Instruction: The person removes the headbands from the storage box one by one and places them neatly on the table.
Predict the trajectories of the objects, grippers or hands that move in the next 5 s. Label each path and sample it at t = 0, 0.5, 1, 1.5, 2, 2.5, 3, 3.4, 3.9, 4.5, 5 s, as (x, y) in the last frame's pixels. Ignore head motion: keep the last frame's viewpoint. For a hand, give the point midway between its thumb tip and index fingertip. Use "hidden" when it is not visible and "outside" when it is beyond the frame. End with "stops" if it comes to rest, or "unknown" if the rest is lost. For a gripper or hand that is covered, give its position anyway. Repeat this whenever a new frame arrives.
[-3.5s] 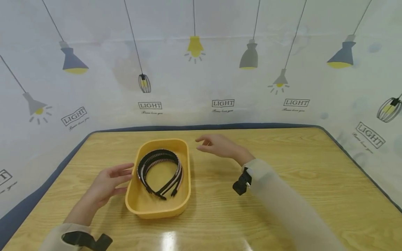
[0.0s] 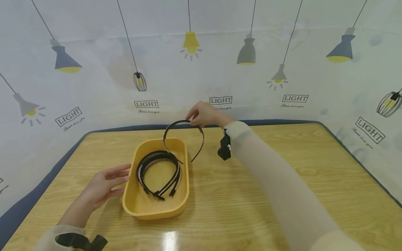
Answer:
thin black headband with silver accents: (183, 139) (204, 135) (210, 143) (209, 149) (209, 151) stops
right hand: (189, 122) (209, 120) (214, 127) (214, 134) (213, 136) (214, 137) (214, 138) (214, 135) (204, 131) (182, 136) (167, 143)

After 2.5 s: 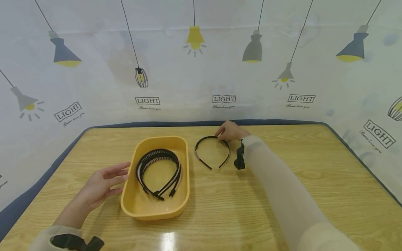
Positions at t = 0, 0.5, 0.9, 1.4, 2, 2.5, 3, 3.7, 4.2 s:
right hand: (217, 137) (217, 137) (216, 134) (207, 130) (184, 135) (169, 142) (165, 147) stops

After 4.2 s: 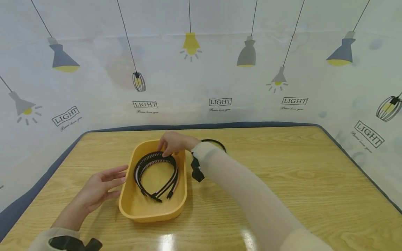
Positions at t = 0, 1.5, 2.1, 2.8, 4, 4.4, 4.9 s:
plain black toothed headband: (156, 171) (157, 166) (165, 161) (181, 155) (214, 151) (225, 151) (237, 152)
right hand: (163, 152) (165, 146) (172, 141) (187, 136) (218, 134) (228, 134) (238, 135)

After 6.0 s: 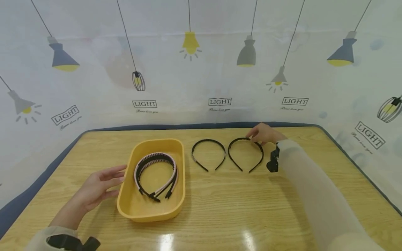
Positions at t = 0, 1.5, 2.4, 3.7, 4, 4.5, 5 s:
right hand: (247, 138) (228, 129) (195, 130) (162, 148) (160, 149) (158, 151) (160, 154)

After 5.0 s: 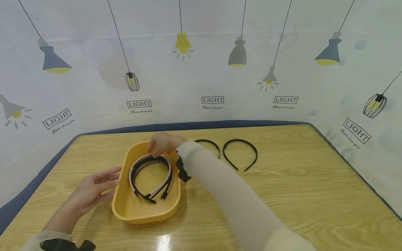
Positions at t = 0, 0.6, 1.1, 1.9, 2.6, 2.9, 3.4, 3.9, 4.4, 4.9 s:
pink headband with black tips: (150, 174) (150, 174) (150, 172) (152, 164) (162, 154) (168, 153) (181, 151) (196, 153) (209, 156) (223, 157)
right hand: (154, 153) (156, 154) (156, 152) (158, 143) (167, 133) (171, 132) (184, 130) (197, 132) (209, 136) (220, 137)

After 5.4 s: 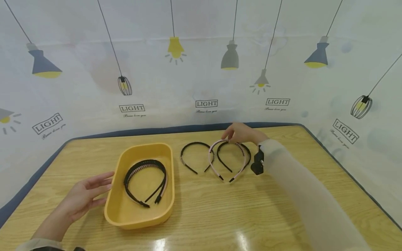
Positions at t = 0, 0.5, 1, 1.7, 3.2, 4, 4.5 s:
pink headband with black tips: (227, 160) (237, 159) (249, 159) (269, 161) (270, 157) stops
right hand: (225, 140) (234, 140) (246, 140) (265, 143) (263, 142) (261, 137) (244, 133)

